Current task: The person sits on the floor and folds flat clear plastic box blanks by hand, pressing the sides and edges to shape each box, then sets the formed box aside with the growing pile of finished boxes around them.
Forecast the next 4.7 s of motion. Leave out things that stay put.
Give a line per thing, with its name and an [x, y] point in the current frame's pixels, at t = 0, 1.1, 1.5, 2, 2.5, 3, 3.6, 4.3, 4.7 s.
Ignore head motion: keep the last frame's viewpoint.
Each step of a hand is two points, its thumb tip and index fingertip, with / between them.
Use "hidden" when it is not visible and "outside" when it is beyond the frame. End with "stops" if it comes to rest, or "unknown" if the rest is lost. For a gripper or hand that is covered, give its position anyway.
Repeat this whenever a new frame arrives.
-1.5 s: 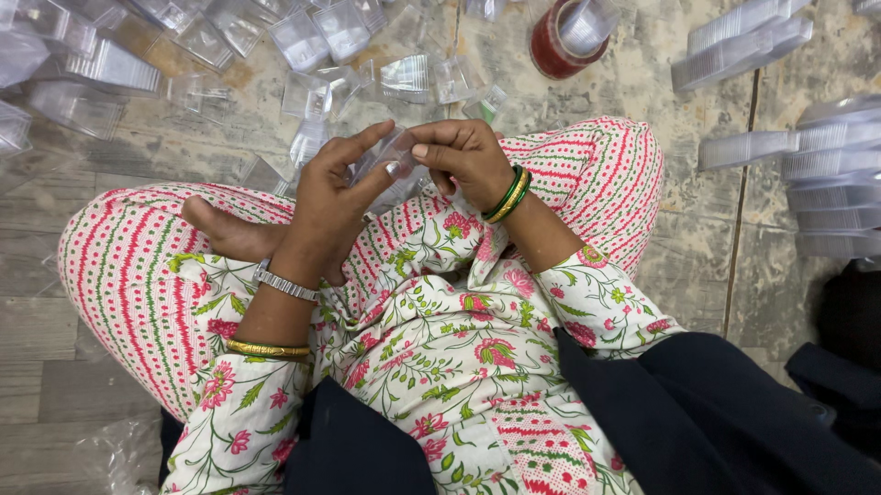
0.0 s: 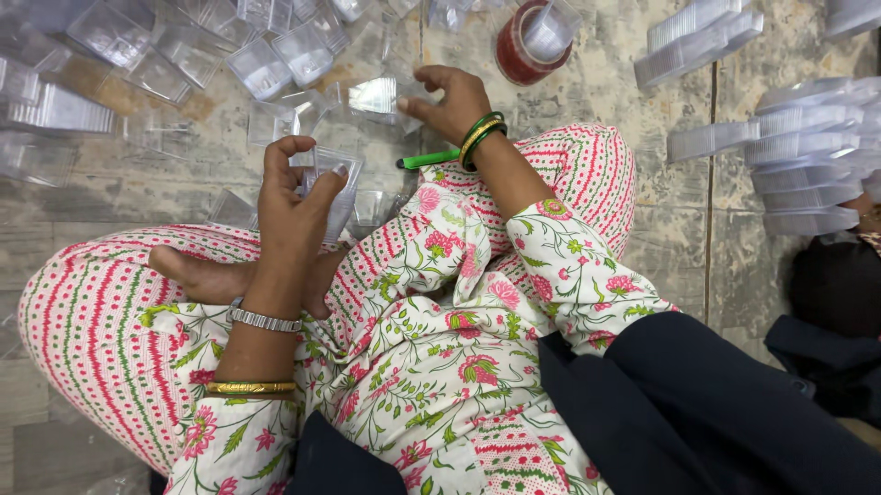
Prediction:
tall stack of clear plastic boxes: [330, 193] [353, 205] [328, 203] [324, 200] [324, 200] [328, 195] [358, 194] [356, 185] [356, 182]
short stack of clear plastic boxes: [372, 98] [372, 98] [361, 110] [353, 116] [372, 116] [377, 155] [375, 164] [373, 165] [387, 127]
left hand: [339, 174]/[310, 143] [363, 194]/[350, 151] [313, 155]/[321, 165] [317, 150]/[317, 161] [334, 161]/[325, 166] [361, 183]/[333, 141] [372, 195]/[366, 146] [371, 197]/[362, 140] [365, 193]/[351, 141]
right hand: [405, 101]/[422, 72] [356, 160]/[357, 155] [375, 122]/[379, 110] [384, 122]/[376, 110] [372, 121]/[380, 86] [400, 154]/[390, 109] [395, 161]/[375, 119] [399, 175]/[367, 115] [417, 136]/[401, 82]

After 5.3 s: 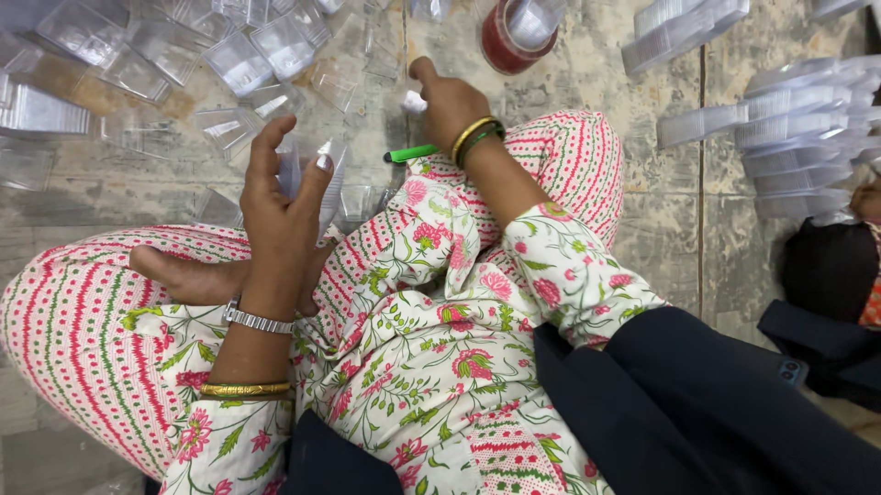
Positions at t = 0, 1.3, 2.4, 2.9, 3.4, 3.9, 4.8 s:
tall stack of clear plastic boxes: [317, 186] [330, 186] [329, 188] [337, 196] [335, 196] [327, 194] [320, 198]
small clear plastic box bundle: [414, 102] [349, 121] [377, 89] [370, 106] [397, 72] [434, 103] [507, 40]
left hand: [323, 163]/[292, 122] [353, 171]/[336, 153] [335, 167]/[324, 143] [347, 176]/[338, 153] [340, 171]/[335, 143] [329, 171]/[322, 144] [324, 171]/[318, 151]
right hand: [437, 105]/[422, 75] [397, 135]/[386, 115] [423, 109]/[413, 89] [409, 115]/[403, 100] [441, 90]/[438, 77] [455, 73]/[443, 79] unknown

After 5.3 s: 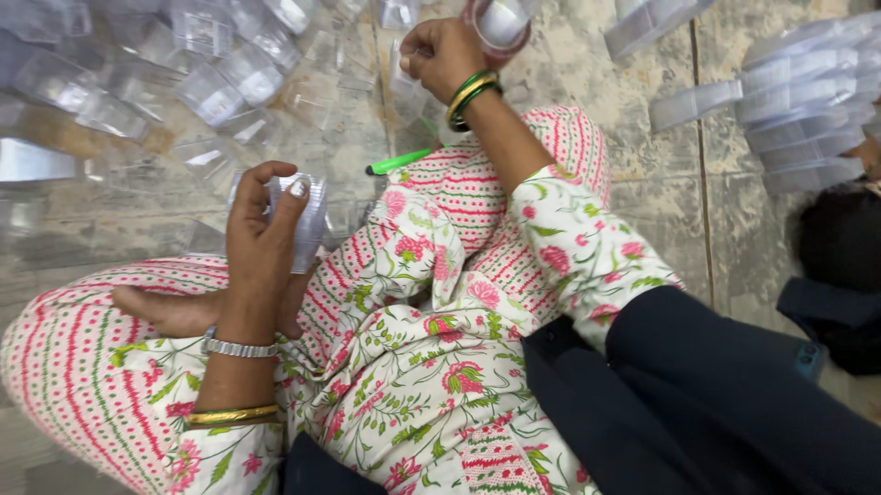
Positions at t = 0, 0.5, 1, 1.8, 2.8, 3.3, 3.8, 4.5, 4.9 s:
tall stack of clear plastic boxes: [303, 220] [301, 217] [313, 215] [327, 205] [261, 192] [235, 202] [287, 212] [323, 206] [331, 185]
clear plastic box: [410, 85] [348, 115] [331, 94] [337, 176] hidden hidden hidden hidden hidden
short stack of clear plastic boxes: hidden hidden hidden hidden [343, 132] [339, 122] [301, 110] [347, 121] [352, 111]
left hand: [300, 190]/[294, 173] [292, 181]/[283, 167] [314, 179]/[303, 171] [334, 182]/[289, 133] [188, 200]/[200, 149] [156, 204]/[162, 165] [261, 177]/[251, 154] [333, 192]/[305, 156] [352, 203]/[305, 141]
right hand: [407, 59]/[408, 45] [350, 95]/[355, 90] [336, 100]/[339, 81] [352, 158]/[333, 155] [347, 121]/[357, 101] [353, 104]/[361, 94] [328, 101]/[321, 83] [384, 132]/[382, 109] [377, 158]/[372, 137]

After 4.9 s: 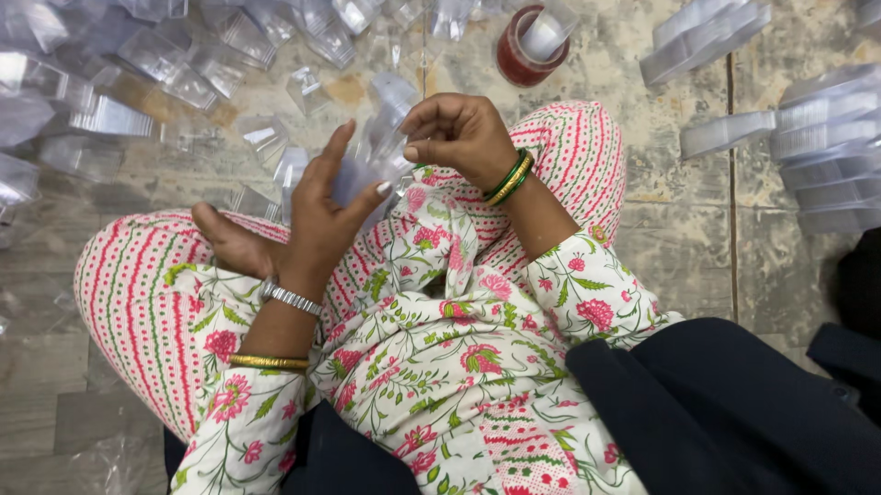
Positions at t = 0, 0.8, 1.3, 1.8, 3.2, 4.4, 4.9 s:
tall stack of clear plastic boxes: [366, 168] [370, 183] [338, 179] [329, 181] [688, 149] [714, 185] [714, 185]
short stack of clear plastic boxes: [394, 102] [393, 96] [393, 96] [393, 96] [393, 96] [393, 91] [373, 92]
left hand: [383, 187]/[349, 124] [378, 179]/[361, 128] [291, 144]/[322, 111] [275, 141]/[319, 111] [236, 166]/[210, 162] [286, 156]/[249, 148] [313, 152]/[305, 140]
right hand: [411, 148]/[408, 128] [402, 146]/[408, 126] [408, 164]/[382, 90] [364, 265]/[352, 110] [743, 124]/[707, 119] [396, 112]/[401, 78] [389, 121]/[386, 41]

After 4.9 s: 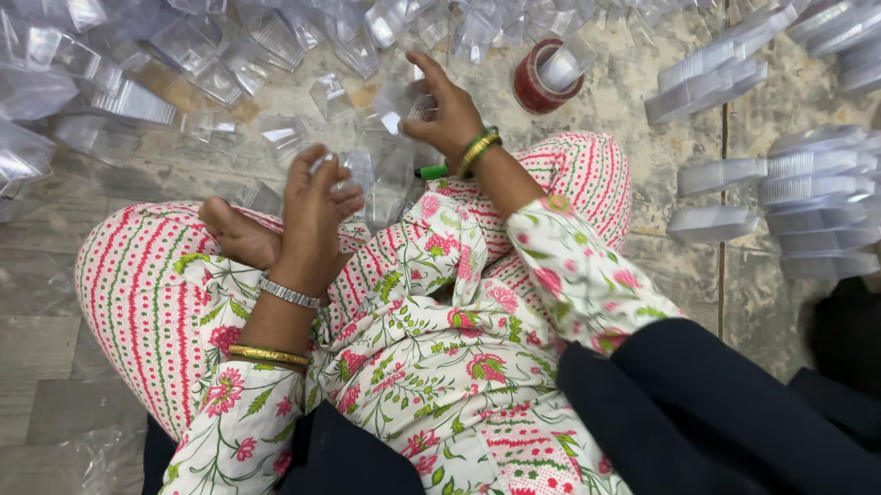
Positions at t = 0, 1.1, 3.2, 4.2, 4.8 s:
short stack of clear plastic boxes: [403, 104] [373, 175] [540, 68] [569, 62] [569, 62]
small nested set of clear plastic boxes: hidden hidden [350, 177] [382, 177] [377, 164]
left hand: [332, 157]/[322, 144] [321, 142]/[356, 154] [343, 167]/[345, 158] [396, 199]/[382, 147] [397, 194]/[347, 117]
right hand: [405, 134]/[411, 57] [397, 185]/[381, 131] [514, 78]/[538, 57] [416, 169]/[408, 167] [419, 160]/[413, 158]

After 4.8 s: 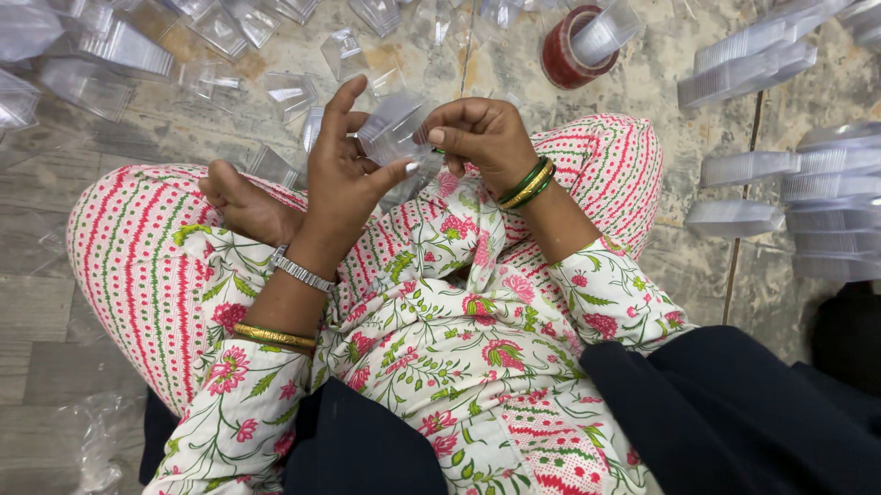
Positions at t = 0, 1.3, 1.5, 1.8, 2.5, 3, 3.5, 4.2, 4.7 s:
small nested set of clear plastic boxes: [391, 133] [379, 143] [377, 153] [383, 138] [390, 148] [318, 123] [314, 119] [323, 126] [346, 124]
clear plastic box: hidden hidden hidden hidden hidden hidden hidden [446, 85] [443, 65]
left hand: [411, 167]/[362, 79] [389, 173]/[363, 100] [394, 170]/[366, 102] [407, 180]/[374, 95] [404, 165]/[377, 89] [300, 99]/[292, 103] [279, 106]/[277, 97] [298, 104]/[302, 103] [331, 91]/[330, 97]

